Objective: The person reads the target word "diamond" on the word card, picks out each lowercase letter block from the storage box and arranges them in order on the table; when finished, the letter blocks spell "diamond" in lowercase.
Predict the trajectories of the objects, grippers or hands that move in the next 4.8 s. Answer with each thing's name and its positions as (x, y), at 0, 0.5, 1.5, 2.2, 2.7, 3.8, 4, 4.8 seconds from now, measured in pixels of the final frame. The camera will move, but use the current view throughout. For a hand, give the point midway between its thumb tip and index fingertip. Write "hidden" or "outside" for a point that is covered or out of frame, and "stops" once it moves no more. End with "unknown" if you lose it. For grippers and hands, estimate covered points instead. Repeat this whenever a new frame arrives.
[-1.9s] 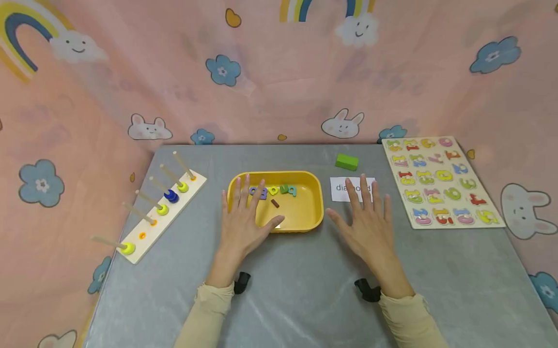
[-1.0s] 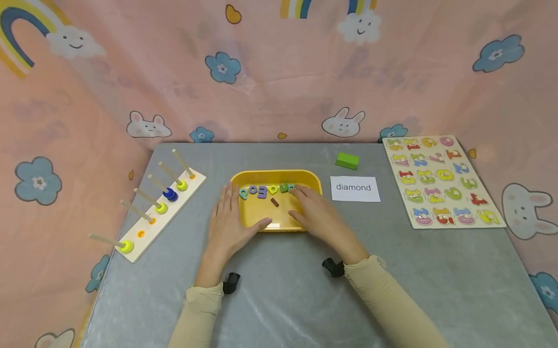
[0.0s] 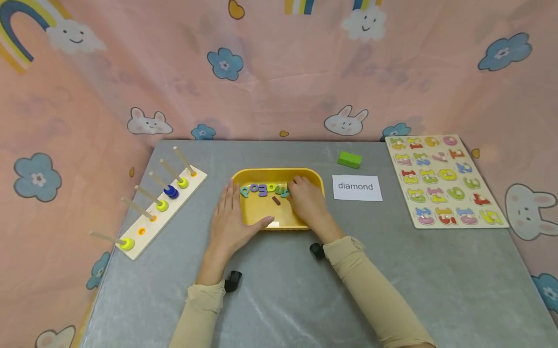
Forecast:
teal letter d: (286, 193) (284, 196) (339, 215) stops
dark red letter i: (276, 201) (276, 201) (276, 201) (276, 201) (276, 201) (287, 203) (299, 201) (349, 215)
right hand: (297, 192) (293, 195) (348, 210) (348, 208) (294, 203) (293, 207) (303, 205) (357, 216)

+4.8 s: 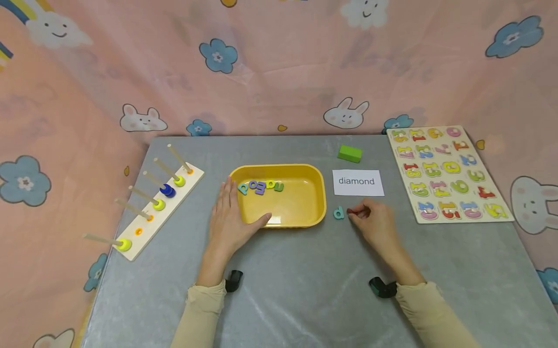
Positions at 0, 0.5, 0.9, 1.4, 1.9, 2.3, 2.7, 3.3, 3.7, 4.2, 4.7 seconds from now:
yellow letter a: (270, 184) (270, 184) (270, 184) (270, 184) (270, 184) (274, 186) (278, 188) (283, 190) (312, 191) (357, 202) (359, 212)
right hand: (358, 213) (356, 213) (354, 212) (343, 202) (287, 197) (269, 196) (278, 191) (289, 192) (316, 191) (364, 200) (368, 210)

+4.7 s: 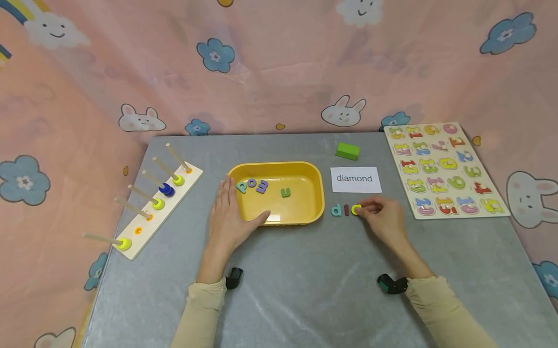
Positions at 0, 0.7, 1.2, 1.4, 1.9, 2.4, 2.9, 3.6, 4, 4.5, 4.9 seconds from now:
purple letter m: (262, 187) (262, 187) (262, 187) (262, 187) (262, 187) (264, 195) (269, 198) (275, 190) (318, 196) (373, 209) (371, 210)
right hand: (366, 207) (353, 193) (291, 198) (279, 199) (270, 196) (273, 197) (276, 198) (284, 188) (327, 194) (380, 205) (377, 206)

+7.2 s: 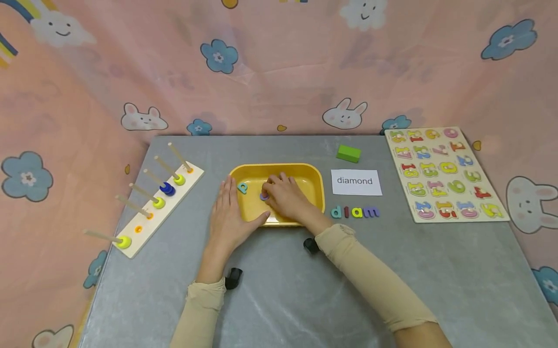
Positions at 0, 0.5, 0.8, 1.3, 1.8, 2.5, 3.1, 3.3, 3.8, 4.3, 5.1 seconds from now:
purple letter o: (264, 196) (282, 200) (317, 203) (380, 206) (385, 211) stops
green letter n: (288, 195) (288, 195) (288, 195) (288, 195) (288, 195) (288, 195) (288, 195) (288, 195) (289, 196) (290, 200) (350, 190)
right hand: (272, 199) (291, 203) (325, 206) (385, 208) (389, 211) (375, 205) (321, 192) (307, 195) (295, 198) (296, 202) (349, 192)

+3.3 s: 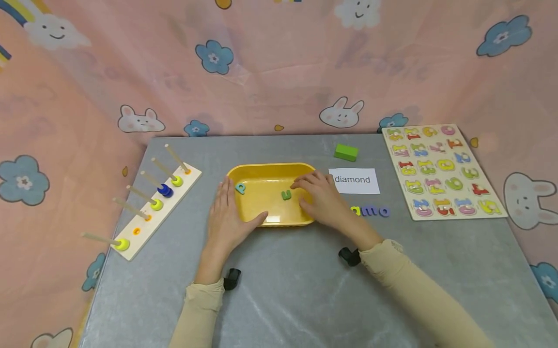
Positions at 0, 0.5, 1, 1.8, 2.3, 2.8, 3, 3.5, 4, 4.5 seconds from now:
green letter n: (286, 194) (286, 196) (287, 199) (347, 189) (392, 200) (397, 210) (395, 210) (389, 211) stops
right hand: (304, 194) (292, 198) (294, 202) (346, 191) (395, 200) (404, 206) (402, 208) (397, 208) (379, 188) (283, 192)

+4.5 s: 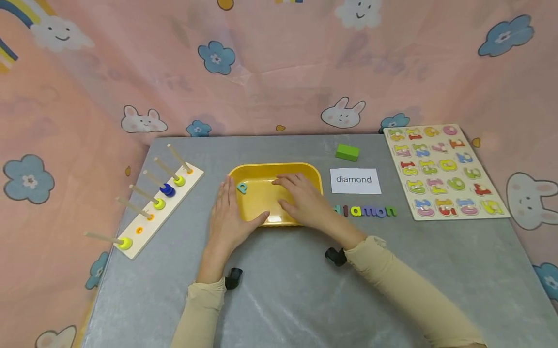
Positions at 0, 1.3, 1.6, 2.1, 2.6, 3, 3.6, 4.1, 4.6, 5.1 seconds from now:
teal letter d: (242, 188) (275, 197) (286, 195) (356, 186) (406, 189) (415, 192) (408, 204) (402, 208) stops
right hand: (284, 192) (282, 198) (291, 189) (358, 186) (404, 186) (414, 192) (409, 202) stops

